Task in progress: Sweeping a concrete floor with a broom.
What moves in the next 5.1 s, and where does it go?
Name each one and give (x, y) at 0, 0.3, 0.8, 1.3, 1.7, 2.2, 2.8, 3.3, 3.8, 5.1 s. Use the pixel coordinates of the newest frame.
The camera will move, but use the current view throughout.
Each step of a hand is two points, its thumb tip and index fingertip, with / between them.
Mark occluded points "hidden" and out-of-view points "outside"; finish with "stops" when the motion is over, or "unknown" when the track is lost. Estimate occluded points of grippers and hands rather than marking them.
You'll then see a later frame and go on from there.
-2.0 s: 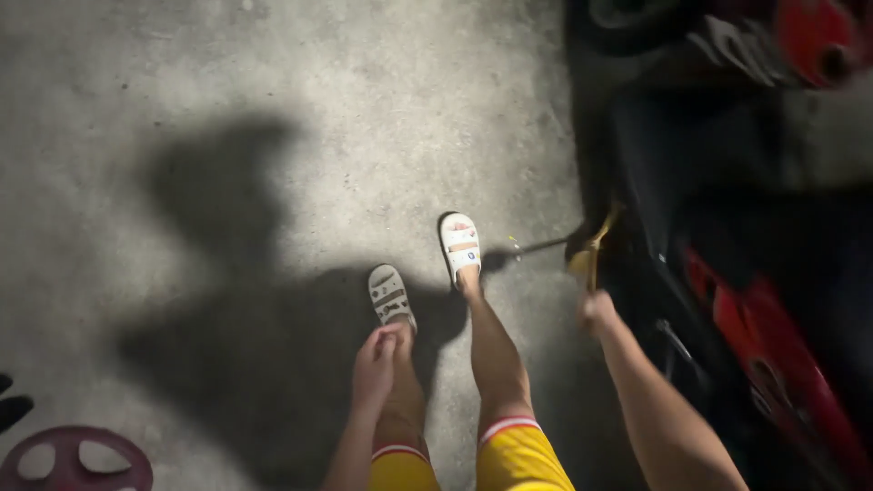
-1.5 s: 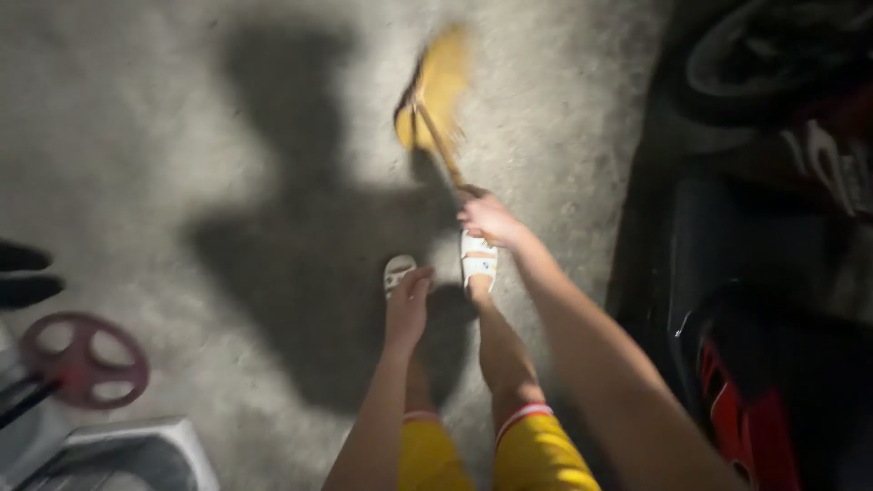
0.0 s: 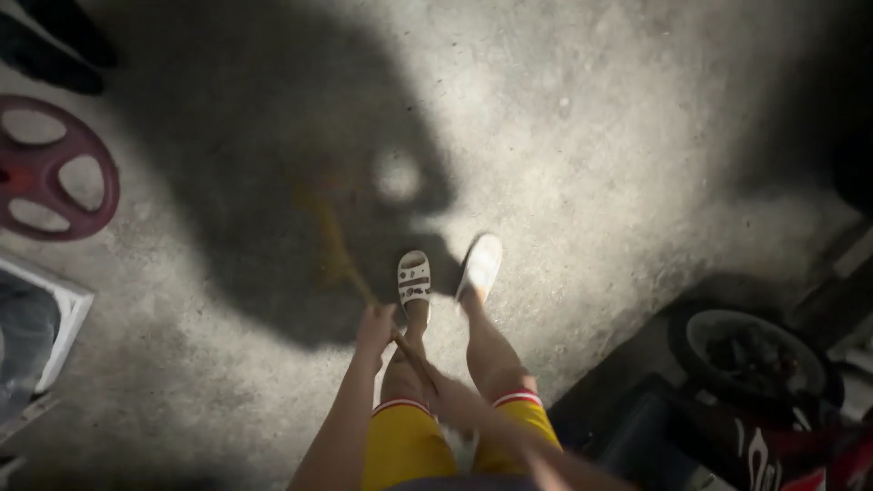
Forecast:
yellow straw broom: (352, 277) (414, 225) (522, 106) (508, 151) outside (213, 127) outside outside outside outside
left hand: (396, 308)/(388, 307) (398, 309)/(392, 301) (470, 251)/(457, 239) (453, 229)/(447, 226) (414, 197)/(416, 194) (208, 146)/(224, 159) (198, 35)/(223, 53) (78, 6)/(113, 20) outside outside
right hand: (427, 383)/(422, 351) (481, 243)/(469, 237) (565, 250)/(568, 235) (579, 182)/(567, 179) (571, 124)/(582, 128) (321, 132)/(322, 121) (399, 21)/(410, 40) (254, 10)/(253, 8) outside outside

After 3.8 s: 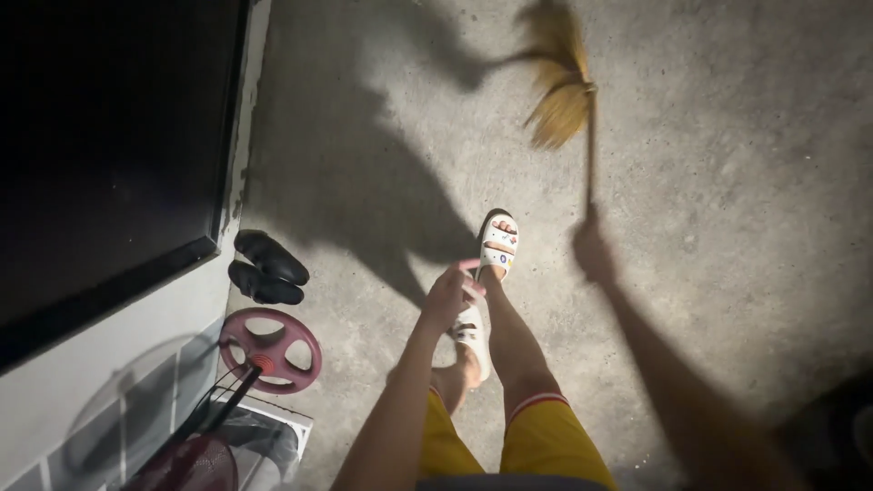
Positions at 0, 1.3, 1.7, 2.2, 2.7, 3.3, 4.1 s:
yellow straw broom: (589, 98) (538, 48) (333, 125) (761, 31) (761, 101) (761, 182) (824, 151)
left hand: (456, 273)/(472, 266) (367, 163)/(386, 171) (340, 184)/(348, 190) (494, 198)/(497, 199) (588, 220)/(580, 205) (638, 222)/(630, 202) (732, 200)/(715, 188)
right hand: (566, 232)/(571, 214) (471, 226)/(488, 211) (385, 166)/(381, 159) (699, 159)/(705, 144) unknown

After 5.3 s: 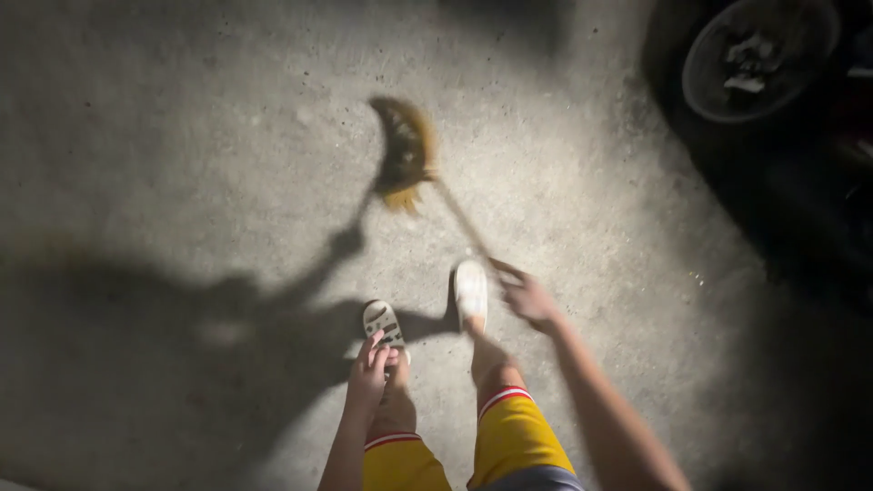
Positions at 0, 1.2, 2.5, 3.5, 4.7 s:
yellow straw broom: (435, 180) outside (549, 137) (237, 441) outside
left hand: (386, 349)/(384, 332) (447, 229)/(438, 228) (401, 273)/(385, 269) (298, 412)/(314, 405) (246, 459)/(265, 444)
right hand: (504, 288)/(495, 261) (716, 106)/(708, 92) (576, 181)/(566, 172) (348, 428)/(332, 407) (198, 463)/(190, 451)

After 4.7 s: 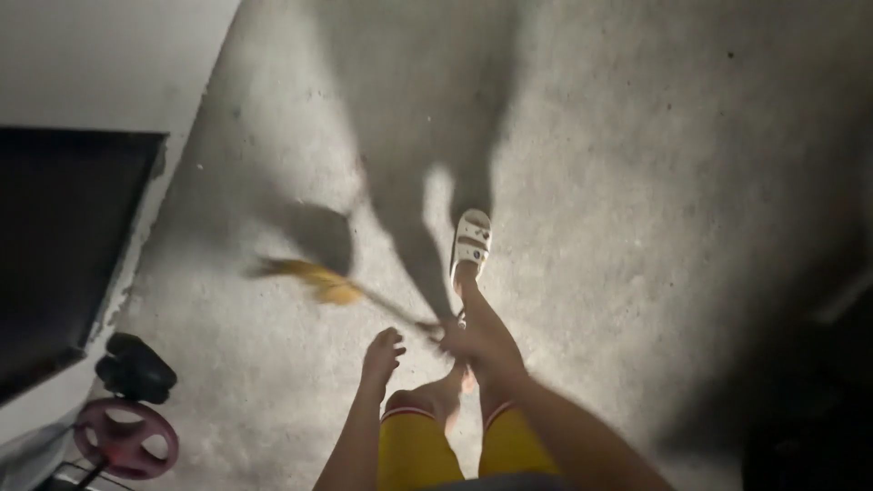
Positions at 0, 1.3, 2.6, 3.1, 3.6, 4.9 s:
yellow straw broom: (360, 291) (358, 76) outside outside outside outside
left hand: (392, 326)/(392, 325) (274, 167)/(291, 172) (276, 95)/(292, 106) outside/(373, 16) outside outside
right hand: (432, 335)/(424, 303) (413, 165)/(421, 164) (473, 19)/(477, 19) (430, 66)/(449, 73) outside outside

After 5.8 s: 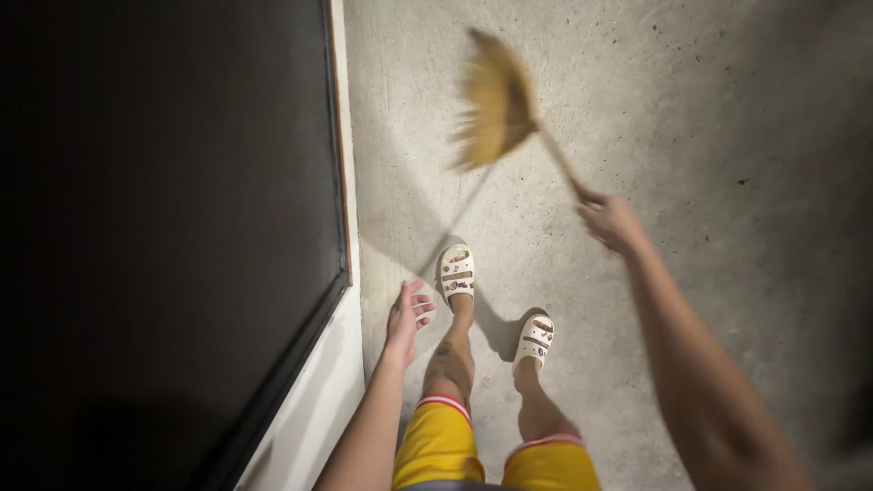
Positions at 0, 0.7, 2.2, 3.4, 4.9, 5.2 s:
yellow straw broom: (533, 125) (468, 183) outside (552, 335) (731, 138) outside
left hand: (405, 286)/(422, 285) (447, 268)/(450, 268) (442, 11)/(441, 33) (529, 60)/(516, 94) (796, 76)/(750, 93) outside/(831, 35)
right hand: (571, 215)/(573, 197) (537, 237)/(528, 220) (542, 88)/(540, 88) (530, 327)/(536, 326) (687, 165)/(680, 167) (860, 44)/(830, 50)

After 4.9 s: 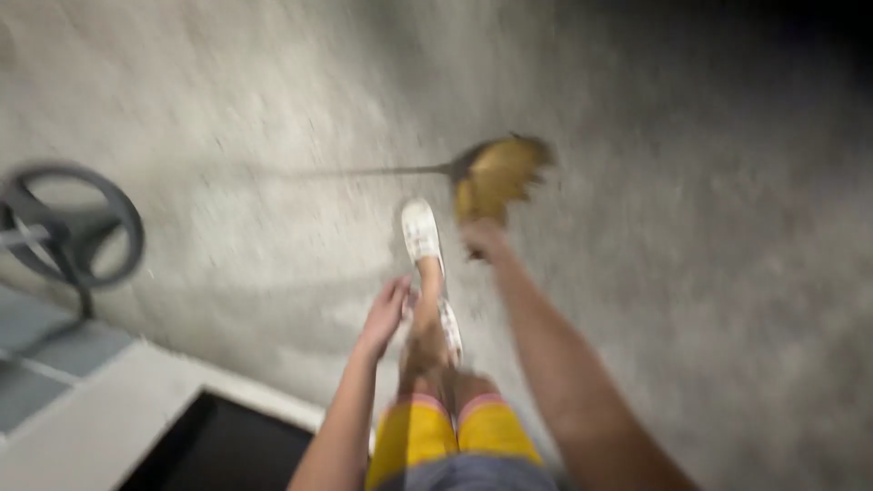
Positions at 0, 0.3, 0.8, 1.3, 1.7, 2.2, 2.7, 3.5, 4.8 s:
yellow straw broom: (477, 198) (377, 88) (693, 195) (472, 84) (732, 27) (647, 72) outside outside outside
left hand: (406, 288)/(412, 289) (390, 253)/(394, 249) (416, 243)/(420, 243) (505, 188)/(497, 189) (590, 180)/(573, 176) (570, 147)/(561, 152) (563, 31)/(558, 40) outside outside
right hand: (477, 247)/(477, 247) (426, 182)/(423, 187) (720, 316)/(728, 299) (498, 127)/(487, 142) (845, 206)/(826, 185) (637, 135)/(637, 137) (740, 26)/(728, 0) outside outside

